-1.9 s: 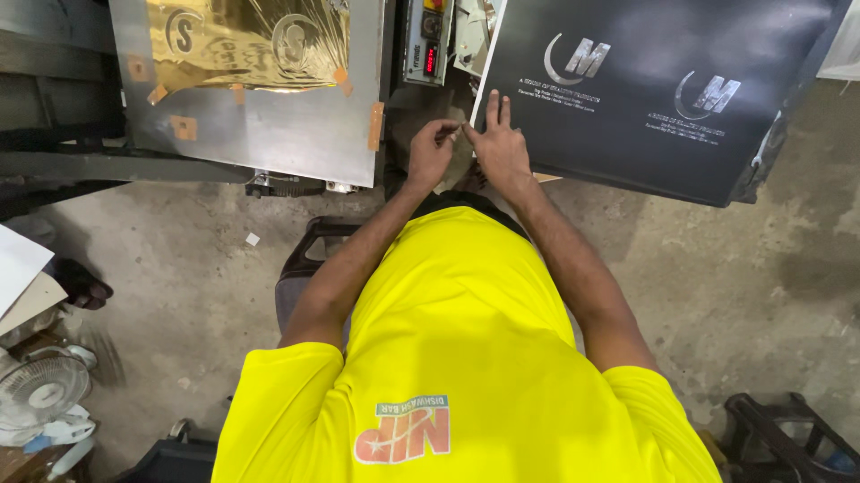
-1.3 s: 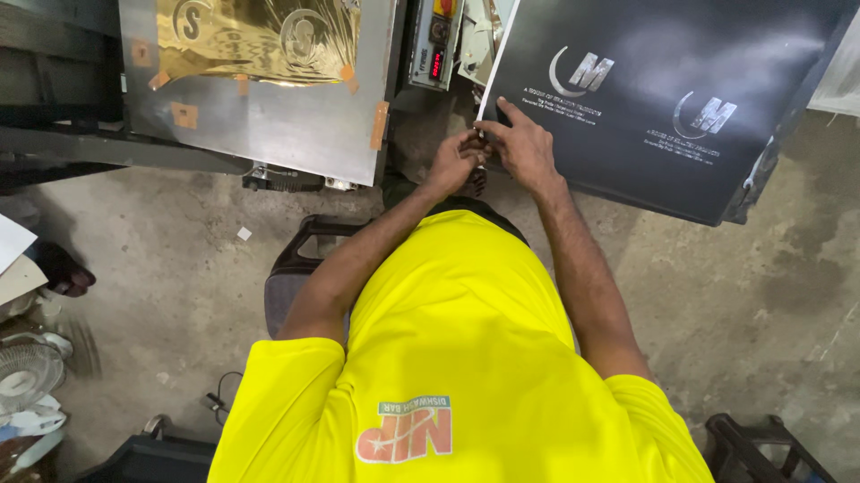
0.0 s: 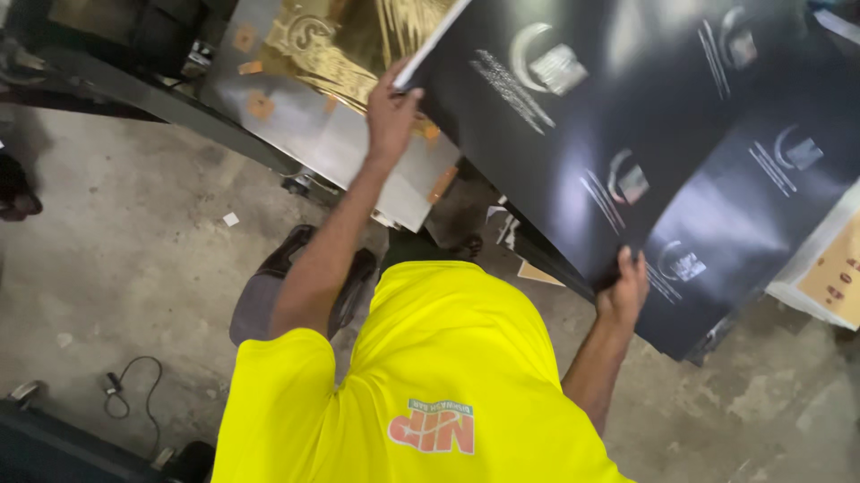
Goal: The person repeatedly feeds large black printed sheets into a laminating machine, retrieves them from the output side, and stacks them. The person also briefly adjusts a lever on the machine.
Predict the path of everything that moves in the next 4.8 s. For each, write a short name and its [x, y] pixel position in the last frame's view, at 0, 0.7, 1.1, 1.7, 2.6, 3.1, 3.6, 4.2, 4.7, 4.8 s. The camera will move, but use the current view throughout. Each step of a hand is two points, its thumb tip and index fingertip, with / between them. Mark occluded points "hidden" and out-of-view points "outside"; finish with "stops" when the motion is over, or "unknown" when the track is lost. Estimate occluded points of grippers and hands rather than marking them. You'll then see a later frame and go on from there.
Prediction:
large black printed sheet: [632, 94] outside outside outside outside outside hidden hidden hidden hidden
large black printed sheet: [752, 215] [752, 215] [752, 215] [752, 215] [752, 215] [752, 215] [651, 158] [702, 148] outside outside
left hand: [417, 98]/[406, 62] [251, 77]/[249, 62] [239, 78]/[238, 67] [245, 123]/[244, 116] [341, 275]/[342, 277] [401, 217]/[401, 219] [482, 176]/[473, 151] [551, 115]/[553, 83] [312, 45]/[296, 2] [279, 39]/[275, 17]
right hand: [624, 251]/[631, 239] [455, 132]/[473, 117] [435, 141]/[442, 140] [516, 92]/[533, 87] [507, 88]/[522, 63] [658, 237]/[671, 226] [560, 257]/[588, 261] [633, 295]/[662, 303] [599, 192]/[605, 174] [572, 153]/[587, 136]

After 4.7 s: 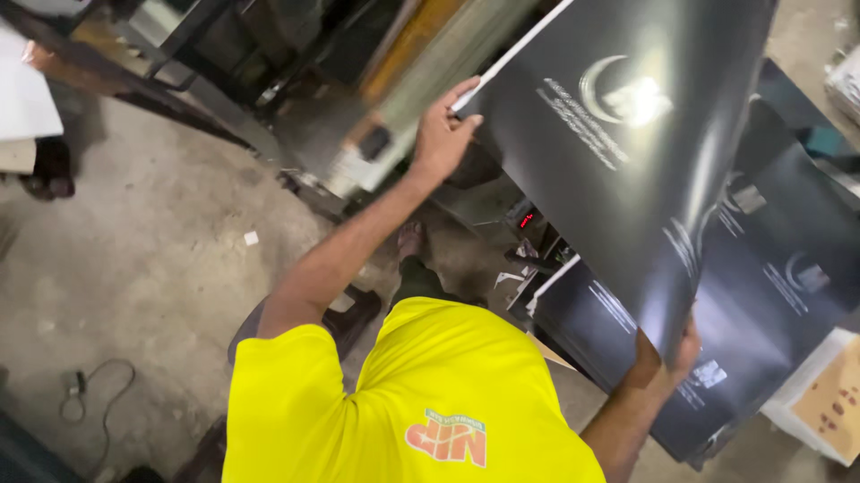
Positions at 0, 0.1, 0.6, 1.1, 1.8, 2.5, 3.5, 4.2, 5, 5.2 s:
large black printed sheet: [645, 121] [648, 107] [501, 66] [445, 79] hidden hidden hidden hidden hidden hidden
large black printed sheet: [746, 295] [746, 295] [746, 295] [746, 295] [714, 306] [731, 221] [491, 48] hidden hidden hidden
large black printed sheet: hidden hidden hidden hidden hidden [721, 307] [721, 307] [721, 307] [723, 250] [713, 172]
left hand: [477, 122]/[477, 87] [429, 104]/[433, 86] [335, 90]/[337, 78] [362, 40]/[362, 27] [546, 282]/[545, 248] [617, 173]/[633, 124] [338, 64]/[338, 55] [519, 134]/[524, 126] [628, 227]/[636, 200] [598, 122]/[612, 73]
right hand: [683, 301]/[686, 286] [666, 262]/[677, 250] [520, 173]/[546, 165] [529, 170]/[543, 159] [606, 332]/[633, 354] [682, 376]/[685, 357] [523, 139]/[540, 136] [643, 309]/[670, 325] [675, 376]/[694, 394] [666, 338]/[656, 323]

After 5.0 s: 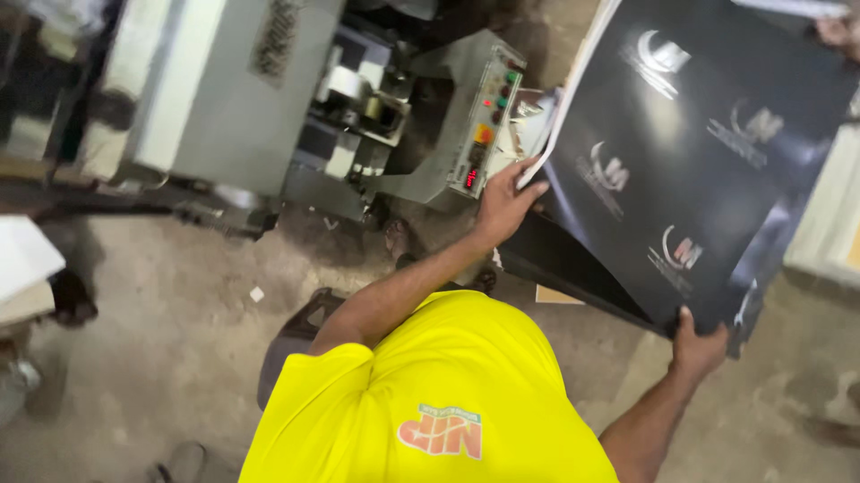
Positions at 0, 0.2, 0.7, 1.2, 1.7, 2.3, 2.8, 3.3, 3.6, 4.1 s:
large black printed sheet: [685, 154] [625, 91] [445, 39] [344, 66] [206, 33] hidden hidden hidden hidden hidden
large black printed sheet: hidden [676, 143] [676, 143] [676, 143] [676, 143] [689, 160] [673, 116] [496, 19] [406, 31] [360, 57]
left hand: [545, 186]/[542, 158] [443, 116]/[429, 70] [255, 121]/[251, 108] [224, 146]/[221, 135] [156, 39]/[152, 25] [511, 238]/[495, 205] [506, 155]/[505, 127] [266, 94]/[256, 73] [232, 128]/[228, 113] [211, 120]/[204, 116]
right hand: [680, 302]/[711, 310] [644, 271]/[634, 259] [484, 136]/[508, 121] [389, 128]/[403, 118] [326, 74]/[329, 74] [581, 255]/[618, 257] [662, 273]/[695, 282] [537, 143]/[546, 129] [424, 102]/[446, 86] [369, 91]/[383, 83]

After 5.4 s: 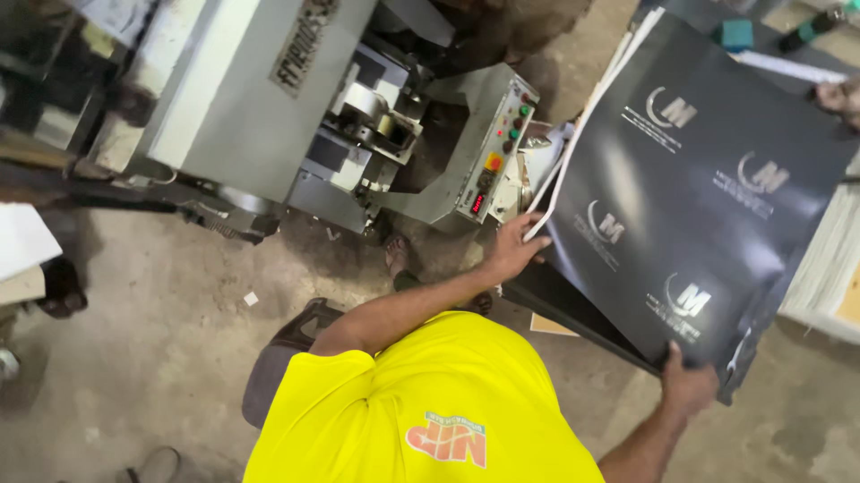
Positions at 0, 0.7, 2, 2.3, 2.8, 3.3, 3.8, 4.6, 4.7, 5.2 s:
large black printed sheet: [692, 195] [451, 47] hidden hidden hidden hidden hidden hidden hidden hidden
large black printed sheet: hidden [664, 175] [664, 175] [676, 199] [653, 173] [484, 56] [368, 70] hidden hidden hidden
left hand: [548, 242]/[546, 220] [258, 123]/[255, 110] [430, 173]/[433, 158] [508, 270]/[496, 234] [517, 191]/[515, 166] [291, 96]/[283, 70] [219, 141]/[216, 129] [258, 62]/[263, 56] [355, 119]/[358, 112] [495, 257]/[480, 227]
right hand: [671, 336]/[705, 358] [518, 156]/[538, 146] [539, 213]/[565, 208] [571, 277]/[600, 282] [638, 304]/[674, 315] [565, 195]/[567, 184] [403, 125]/[423, 107] [370, 110]/[378, 81] [479, 132]/[490, 116] [556, 269]/[585, 274]

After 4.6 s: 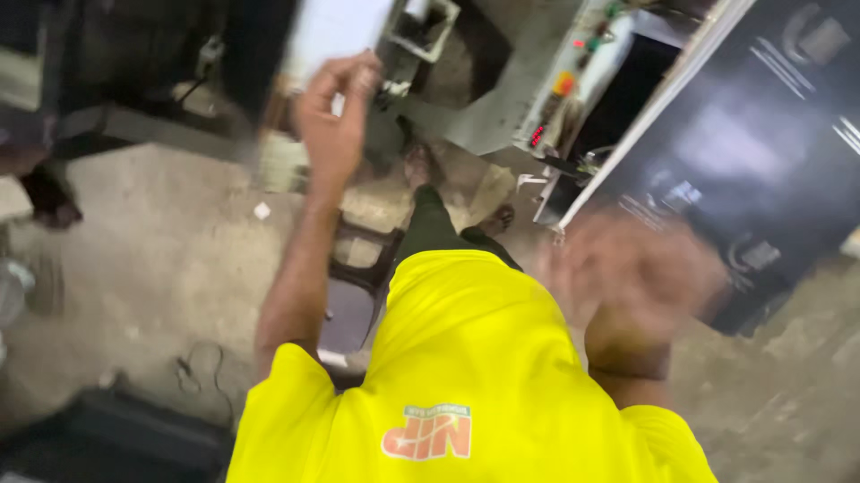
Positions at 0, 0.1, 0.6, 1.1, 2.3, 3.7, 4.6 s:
large black printed sheet: [766, 154] [766, 154] [758, 158] [765, 105] [410, 12] hidden hidden
large black printed sheet: hidden hidden hidden [780, 181] [780, 181] [811, 189] outside
left hand: [365, 81]/[370, 70] [470, 135]/[474, 125] [582, 249]/[569, 216] [649, 187]/[663, 144] [211, 86]/[203, 74] [641, 183]/[641, 136] [238, 80]/[230, 64]
right hand: [580, 233]/[594, 195] [648, 186]/[666, 167] [645, 262]/[673, 267] [722, 302]/[715, 291] [464, 84]/[477, 71] [739, 309]/[742, 303] [485, 80]/[507, 54]

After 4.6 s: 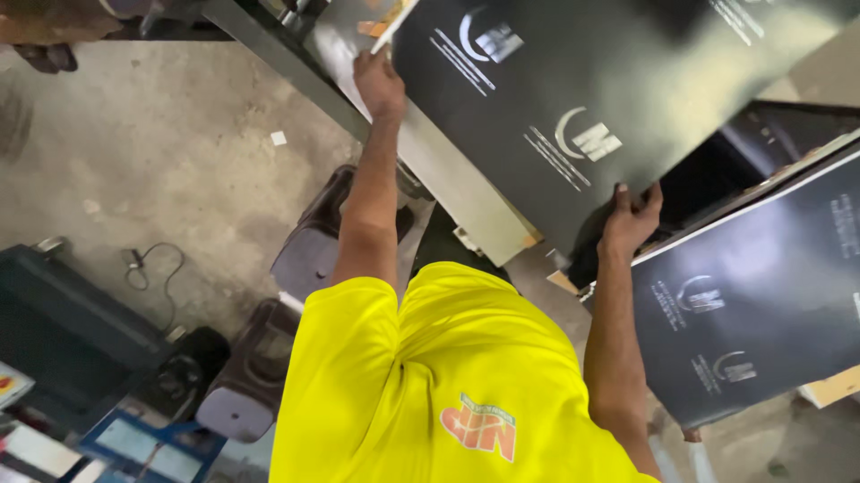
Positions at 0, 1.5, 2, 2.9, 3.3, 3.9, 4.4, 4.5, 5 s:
large black printed sheet: [605, 74] hidden hidden [457, 63] stops
large black printed sheet: [773, 288] [822, 338] [841, 296] [665, 100] [677, 98] [706, 189] [722, 299] stops
left hand: [385, 64]/[386, 47] [637, 304]/[639, 276] [716, 279]/[760, 236] [93, 29]/[60, 14] [357, 125]/[361, 121] [491, 184]/[480, 188] [547, 254]/[533, 244] [548, 252]/[541, 237] [545, 242]/[545, 224]
right hand: [623, 185]/[651, 173] [703, 352]/[718, 359] [722, 390]/[712, 365] [691, 248]/[722, 241] [683, 243]/[710, 234] [720, 335]/[755, 327] [686, 404]/[712, 408] [674, 400]/[698, 403] [664, 391]/[684, 392]

